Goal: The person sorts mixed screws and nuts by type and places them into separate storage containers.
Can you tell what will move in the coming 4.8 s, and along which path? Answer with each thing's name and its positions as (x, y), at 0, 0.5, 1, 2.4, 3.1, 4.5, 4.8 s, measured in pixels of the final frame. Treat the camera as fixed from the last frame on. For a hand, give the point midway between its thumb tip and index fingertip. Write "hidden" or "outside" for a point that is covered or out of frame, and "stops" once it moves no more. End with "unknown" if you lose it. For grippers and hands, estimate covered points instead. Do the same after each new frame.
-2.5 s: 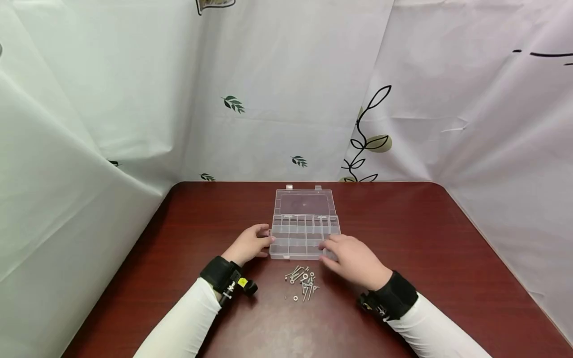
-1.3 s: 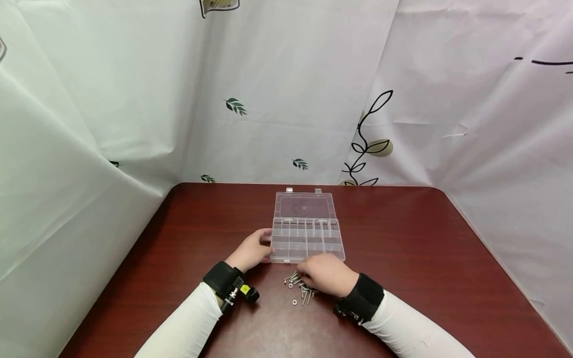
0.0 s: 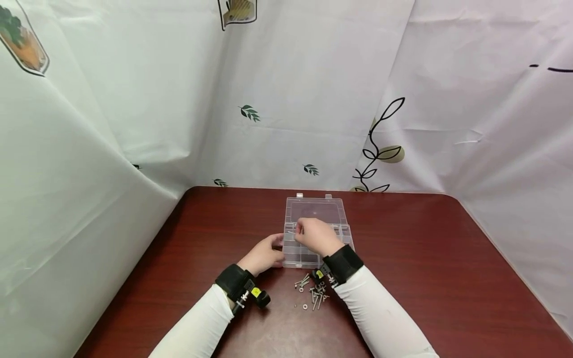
long silver screw: (320, 302) (320, 302) (320, 302) (320, 302) (320, 285) (295, 241) (294, 242)
right hand: (300, 239) (300, 242) (300, 242) (328, 303) (328, 291) (298, 243) (298, 243)

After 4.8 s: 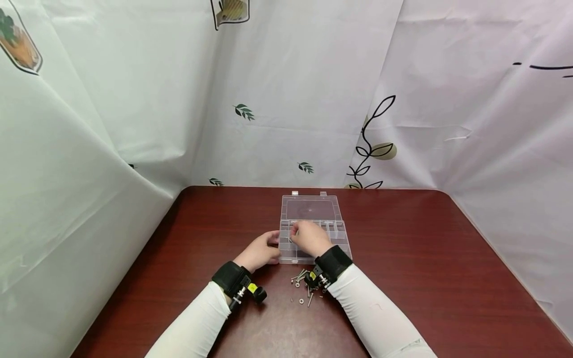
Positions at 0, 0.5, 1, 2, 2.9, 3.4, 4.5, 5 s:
long silver screw: (310, 300) (310, 300) (310, 300) (310, 301) (311, 265) (295, 232) (288, 238) (288, 242)
right hand: (293, 240) (294, 241) (301, 257) (319, 300) (320, 273) (301, 238) (292, 241) (294, 244)

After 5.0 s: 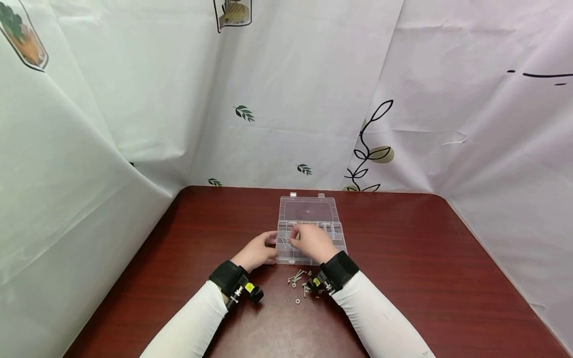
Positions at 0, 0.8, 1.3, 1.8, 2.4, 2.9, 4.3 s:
long silver screw: (297, 274) (297, 274) (297, 274) (294, 272) (296, 254) (288, 225) (286, 238)
right hand: (291, 245) (305, 275) (309, 276) (309, 274) (305, 260) (296, 231) (290, 241)

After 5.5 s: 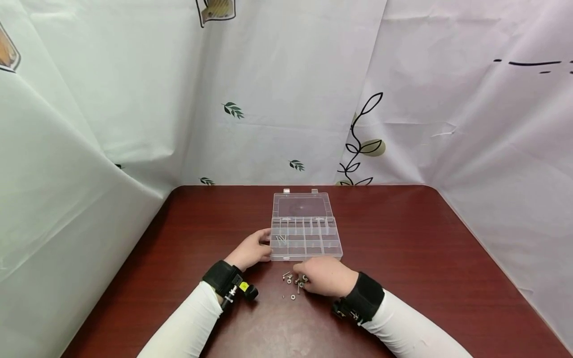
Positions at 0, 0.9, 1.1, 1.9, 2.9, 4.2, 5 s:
silver screw: (298, 288) (296, 290) (295, 288) (291, 254) (281, 232) (280, 237) hidden
right hand: (305, 288) (299, 293) (299, 292) (293, 260) (282, 233) (283, 240) (298, 275)

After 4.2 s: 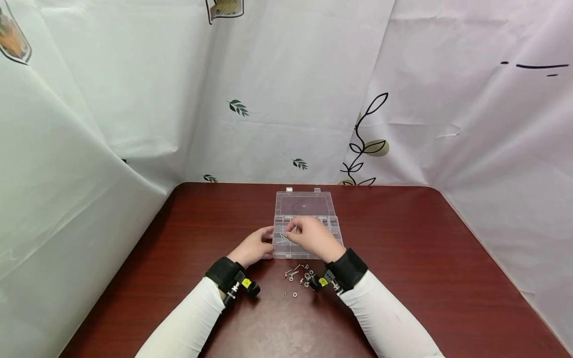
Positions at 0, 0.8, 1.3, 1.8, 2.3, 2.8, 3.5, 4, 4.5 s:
short silver screw: (296, 267) (296, 267) (296, 268) (300, 263) (303, 252) (289, 237) (287, 243) (286, 244) hidden
right hand: (286, 238) (301, 273) (303, 274) (308, 270) (309, 257) (293, 241) (290, 248) (288, 248) (289, 255)

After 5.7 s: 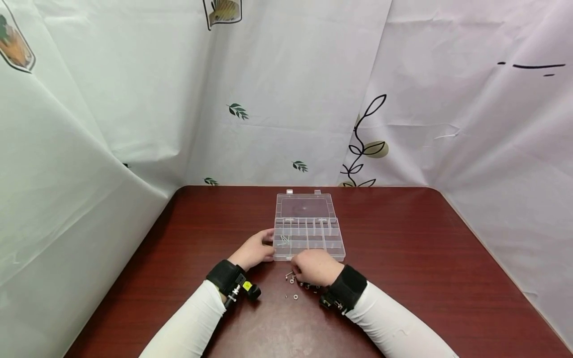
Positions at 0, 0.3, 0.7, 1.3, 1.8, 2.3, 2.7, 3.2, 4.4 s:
short silver screw: (287, 275) (292, 273) (293, 267) (288, 243) (282, 242) (282, 245) hidden hidden hidden
right hand: (301, 279) (302, 280) (301, 273) (293, 250) (286, 247) (285, 249) (285, 250) (293, 259) (303, 271)

